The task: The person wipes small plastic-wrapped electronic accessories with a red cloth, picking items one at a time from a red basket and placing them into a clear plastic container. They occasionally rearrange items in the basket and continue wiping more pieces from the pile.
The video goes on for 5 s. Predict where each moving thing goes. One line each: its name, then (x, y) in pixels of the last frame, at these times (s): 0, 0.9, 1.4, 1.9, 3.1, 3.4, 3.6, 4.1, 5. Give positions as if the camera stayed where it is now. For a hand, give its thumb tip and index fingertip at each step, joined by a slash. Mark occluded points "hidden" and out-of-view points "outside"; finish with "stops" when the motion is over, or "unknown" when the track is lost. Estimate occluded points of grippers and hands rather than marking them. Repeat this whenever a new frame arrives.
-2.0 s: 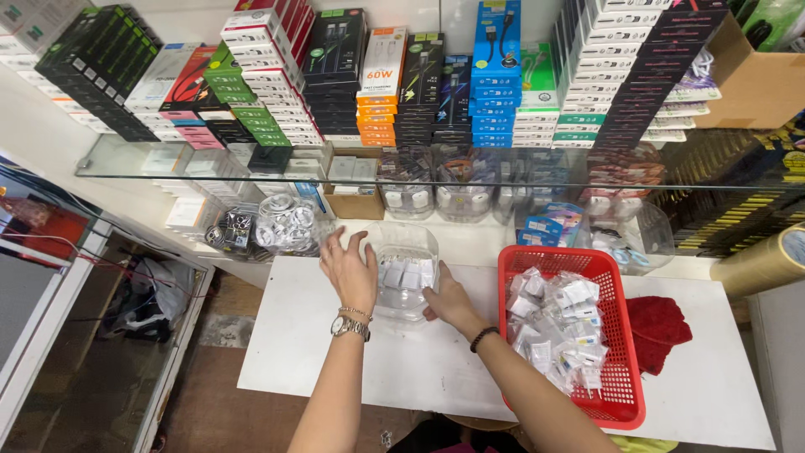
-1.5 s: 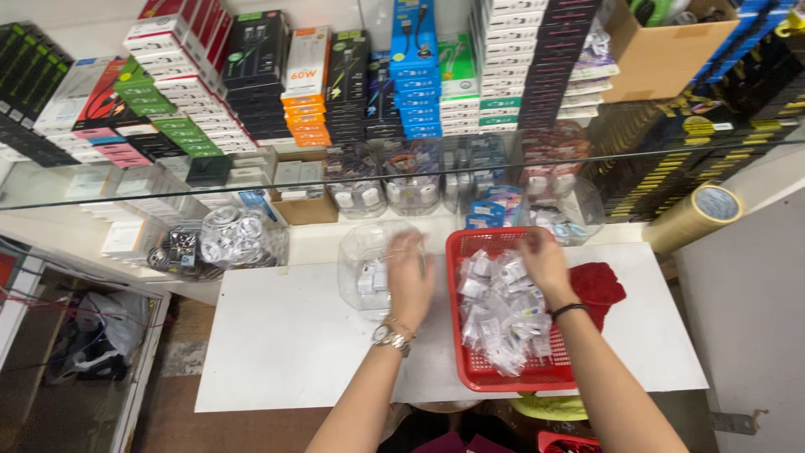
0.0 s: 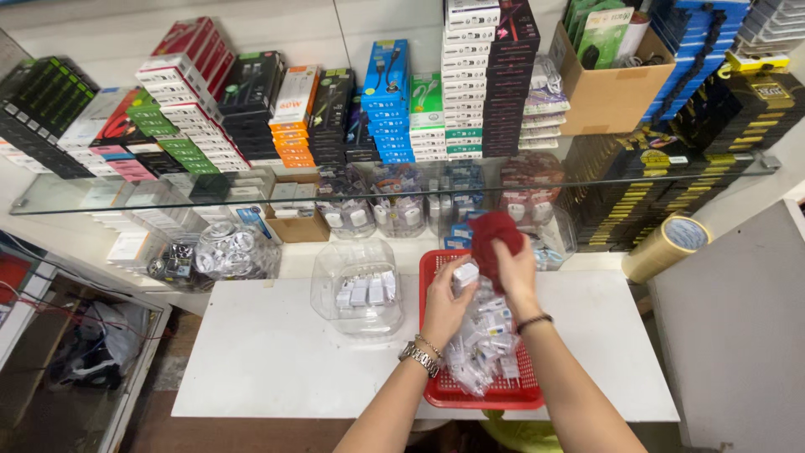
red cloth: (494, 239) (561, 237) (552, 314) (552, 314) (552, 314) (552, 314) (552, 314) (553, 302) (491, 236)
plastic-wrapped white charger: (465, 274) (467, 286) (478, 279) (416, 262) hidden hidden hidden hidden hidden
plastic-wrapped white charger: hidden hidden hidden hidden hidden hidden hidden (447, 277) (479, 289)
left hand: (473, 285)/(465, 256) (464, 286)/(464, 272) (471, 287)/(475, 275) (419, 268)/(403, 253) (401, 251)/(393, 253) (445, 267)/(439, 286) (458, 284)/(453, 274) (449, 288)/(447, 275) (484, 281)/(464, 243)
right hand: (484, 244)/(494, 235) (549, 255)/(570, 244) (506, 253)/(500, 240) (430, 261)/(421, 255) (479, 292)/(485, 268) (459, 281)/(461, 274) (499, 276)/(498, 263) (542, 316)/(561, 300) (482, 244)/(486, 231)

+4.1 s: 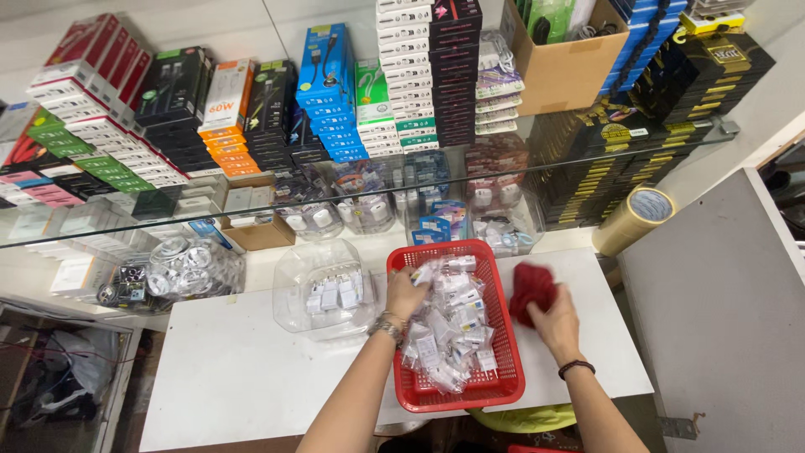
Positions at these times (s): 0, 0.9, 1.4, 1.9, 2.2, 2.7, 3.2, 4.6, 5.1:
red cloth: (532, 289) (459, 231) (446, 269) (529, 306) (527, 317) (527, 317) (527, 317) (527, 317) (523, 306)
plastic-wrapped white charger: (424, 273) (453, 286) (419, 264) (430, 283) (445, 290) (351, 261) (335, 266) hidden hidden
plastic-wrapped white charger: hidden hidden hidden hidden hidden hidden hidden (419, 276) (438, 286)
left hand: (427, 284)/(424, 271) (458, 279)/(433, 241) (426, 268)/(426, 252) (430, 277)/(424, 262) (454, 298)/(425, 247) (355, 256)/(351, 244) (342, 271)/(325, 241) (399, 276)/(418, 279) (420, 271)/(441, 265)
right hand: (524, 303)/(542, 285) (454, 237)/(458, 223) (427, 280)/(429, 266) (514, 319)/(532, 299) (450, 261)/(441, 256) (367, 260)/(362, 245) (344, 267)/(340, 256) (427, 290)/(419, 274) (519, 319)/(535, 294)

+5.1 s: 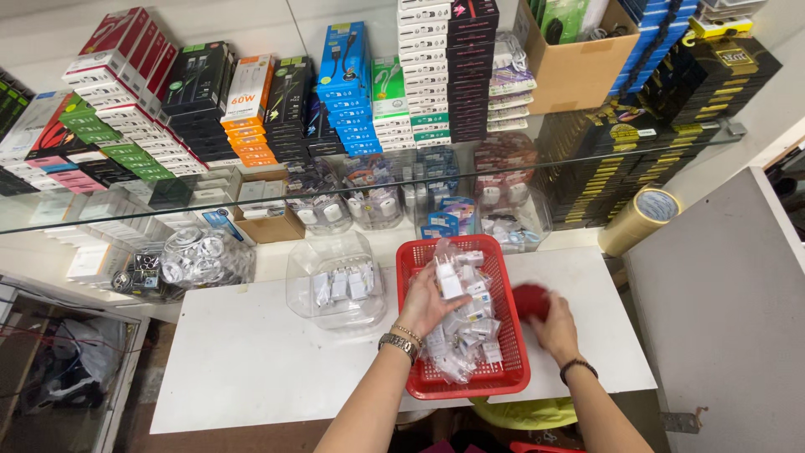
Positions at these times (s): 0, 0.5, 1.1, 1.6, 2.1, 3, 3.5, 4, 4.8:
red cloth: (531, 302) (510, 243) (549, 238) (542, 307) (542, 307) (542, 307) (542, 307) (542, 307) (458, 249)
plastic-wrapped white charger: (448, 279) (461, 274) (468, 288) (457, 277) (390, 249) (352, 273) hidden hidden hidden
left hand: (430, 265)/(450, 260) (454, 261)/(464, 259) (470, 280)/(475, 278) (461, 281)/(445, 248) (401, 254)/(394, 247) (357, 281)/(352, 284) (383, 237)/(385, 240) (425, 265)/(433, 256) (439, 257)/(448, 252)
right hand: (527, 315)/(542, 291) (498, 239)/(498, 232) (532, 242)/(547, 244) (479, 263)/(459, 252) (394, 250)/(391, 233) (354, 289)/(361, 269) (420, 286)/(421, 270) (468, 258)/(467, 248) (457, 247)/(465, 228)

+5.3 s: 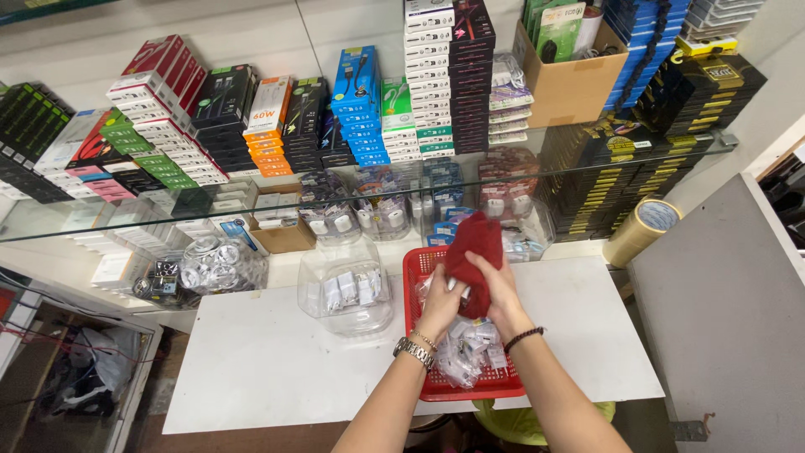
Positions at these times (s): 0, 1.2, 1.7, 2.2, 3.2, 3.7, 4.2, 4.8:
red cloth: (475, 254) (529, 304) (529, 304) (529, 304) (529, 304) (526, 267) (478, 271) (547, 267)
plastic-wrapped white charger: (458, 287) (418, 255) (393, 272) (364, 277) hidden hidden hidden hidden
plastic-wrapped white charger: hidden hidden hidden hidden (463, 287) (452, 279) (460, 276) (430, 265)
left hand: (466, 277)/(456, 261) (421, 263)/(417, 255) (377, 265)/(380, 254) (358, 283)/(354, 285) (455, 271)/(465, 270) (436, 258)/(448, 250) (442, 259)/(454, 247) (414, 242)/(434, 236)
right hand: (468, 254)/(476, 239) (429, 260)/(425, 248) (387, 264)/(383, 242) (444, 260)/(442, 249) (488, 274)/(480, 277) (519, 280)/(532, 264) (480, 258)/(473, 250) (520, 285)/(531, 272)

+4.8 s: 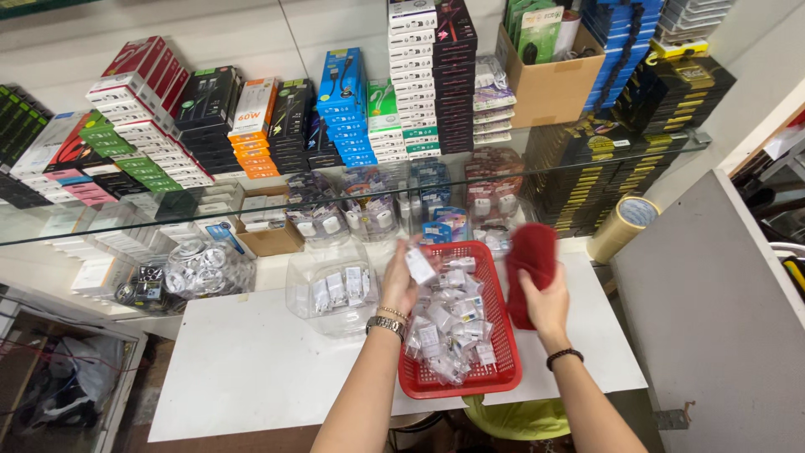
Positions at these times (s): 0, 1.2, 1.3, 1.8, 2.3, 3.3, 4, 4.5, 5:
red cloth: (532, 264) (523, 300) (523, 300) (523, 300) (523, 300) (521, 325) (446, 271) (443, 268) (526, 286)
plastic-wrapped white charger: (419, 264) (395, 238) (392, 240) (360, 265) (370, 281) hidden hidden hidden hidden
plastic-wrapped white charger: hidden hidden hidden hidden hidden (439, 276) (415, 254) (416, 253) (436, 276)
left hand: (403, 242)/(422, 236) (374, 241)/(380, 235) (368, 244)/(367, 230) (367, 278)/(355, 281) (379, 292)/(363, 285) (410, 259)/(430, 253) (433, 250)/(444, 240) (396, 248)/(405, 235) (422, 256)/(441, 252)
right hand: (507, 282)/(518, 269) (411, 229)/(393, 231) (410, 226)/(390, 232) (392, 236)/(389, 233) (468, 280)/(467, 269) (512, 332)/(518, 308) (456, 255)/(446, 255) (440, 271)/(446, 254) (514, 291)/(527, 283)

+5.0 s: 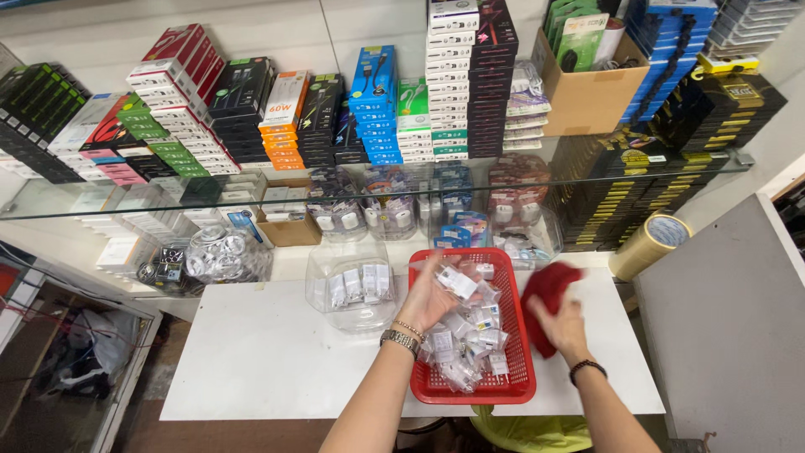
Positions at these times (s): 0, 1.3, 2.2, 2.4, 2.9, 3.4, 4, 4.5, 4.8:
red cloth: (547, 299) (558, 333) (558, 333) (558, 333) (558, 333) (558, 333) (492, 264) (490, 274) (504, 271)
plastic-wrapped white charger: (455, 282) (397, 263) (353, 286) hidden hidden hidden hidden hidden hidden
plastic-wrapped white charger: hidden hidden hidden hidden (458, 302) (465, 308) (456, 282) (465, 268) (449, 262)
left hand: (442, 261)/(462, 258) (399, 262)/(391, 252) (325, 264)/(324, 253) (335, 246)/(338, 239) (446, 281)/(455, 281) (456, 283)/(462, 279) (456, 280)/(461, 275) (452, 258)/(460, 252) (431, 254)/(439, 250)
right hand: (533, 303)/(546, 296) (418, 268)/(418, 264) (344, 296)/(352, 286) (379, 237)/(374, 235) (463, 324)/(477, 319) (498, 283)/(491, 277) (485, 287)/(504, 265) (492, 270)/(475, 264) (498, 269)/(498, 261)

